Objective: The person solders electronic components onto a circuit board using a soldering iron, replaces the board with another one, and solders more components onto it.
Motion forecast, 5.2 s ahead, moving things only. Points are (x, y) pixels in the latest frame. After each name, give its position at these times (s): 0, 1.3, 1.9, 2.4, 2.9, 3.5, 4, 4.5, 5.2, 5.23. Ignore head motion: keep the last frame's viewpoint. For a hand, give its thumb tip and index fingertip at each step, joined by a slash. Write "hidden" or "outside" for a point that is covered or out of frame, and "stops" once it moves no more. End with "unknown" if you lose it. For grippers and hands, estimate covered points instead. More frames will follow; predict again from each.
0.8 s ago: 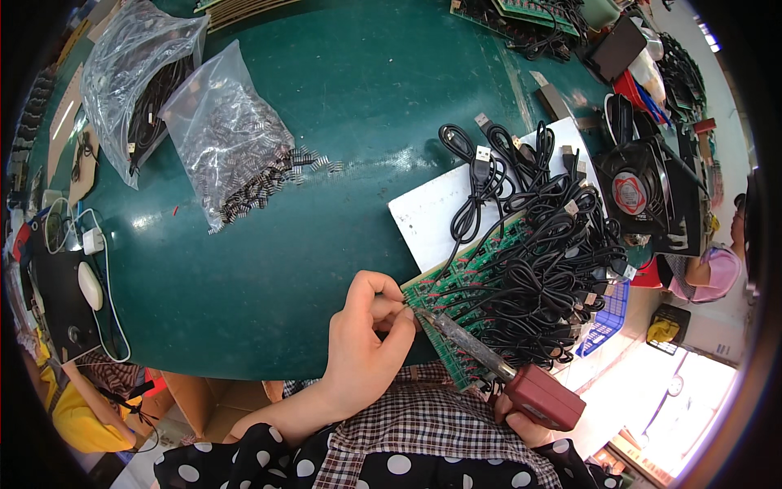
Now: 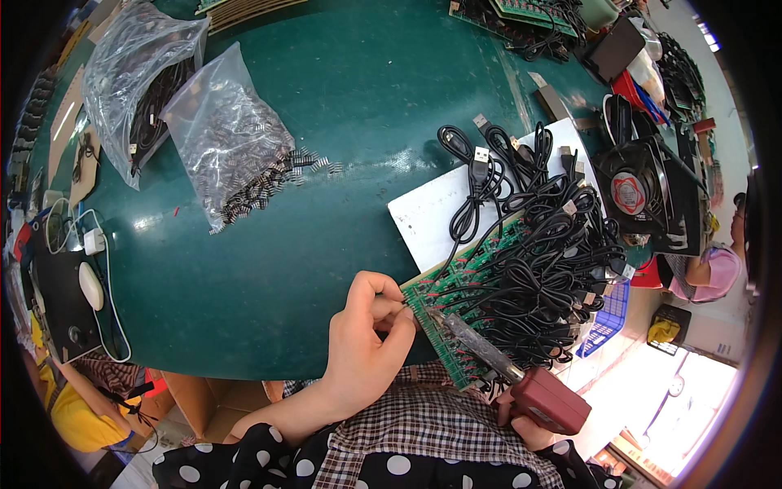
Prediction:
small black pin connector: hidden (305, 161) (363, 252) (415, 326) (415, 325) stops
left hand: (409, 311)/(393, 297) (308, 178)/(300, 166) (320, 237)/(322, 226) (409, 330)/(407, 316) (410, 324)/(394, 316) (410, 323)/(395, 311) (409, 322)/(395, 312) (410, 322)/(396, 313) (327, 172)/(316, 159) (327, 172)/(316, 161)
right hand: (498, 428)/(503, 389) (501, 421)/(504, 378) (516, 417)/(508, 377) (513, 425)/(512, 386) (505, 424)/(504, 390) (502, 421)/(502, 389) (497, 424)/(505, 388) (493, 427)/(505, 387) (497, 421)/(505, 386) (497, 421)/(504, 386)

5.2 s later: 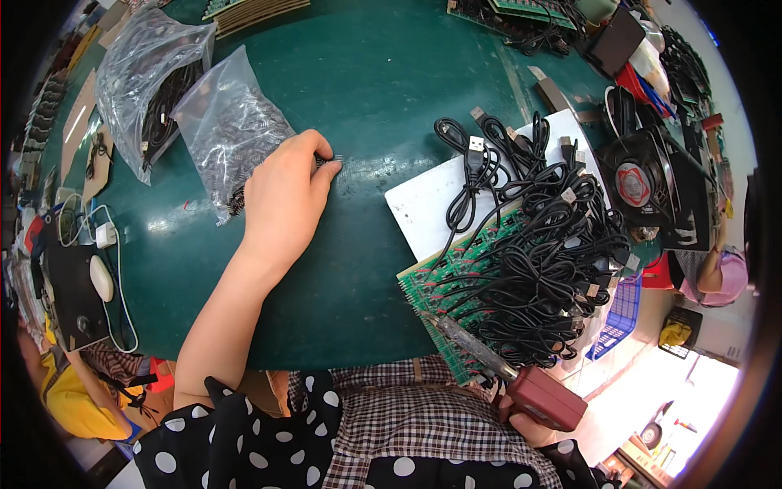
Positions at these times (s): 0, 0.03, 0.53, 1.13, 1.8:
red soldering gun: (529, 390) (529, 390) (635, 408) (651, 327) (583, 403)
small black pin connector: (336, 159) (337, 159) hidden hidden (366, 291)
left hand: (332, 166)/(321, 153) (332, 166)/(321, 155) (293, 155)/(297, 149) (290, 211)/(294, 200) (353, 298)/(359, 291)
right hand: (501, 421)/(510, 385) (501, 422)/(510, 386) (601, 434)/(612, 387) (630, 336)/(643, 324) (560, 448)/(553, 396)

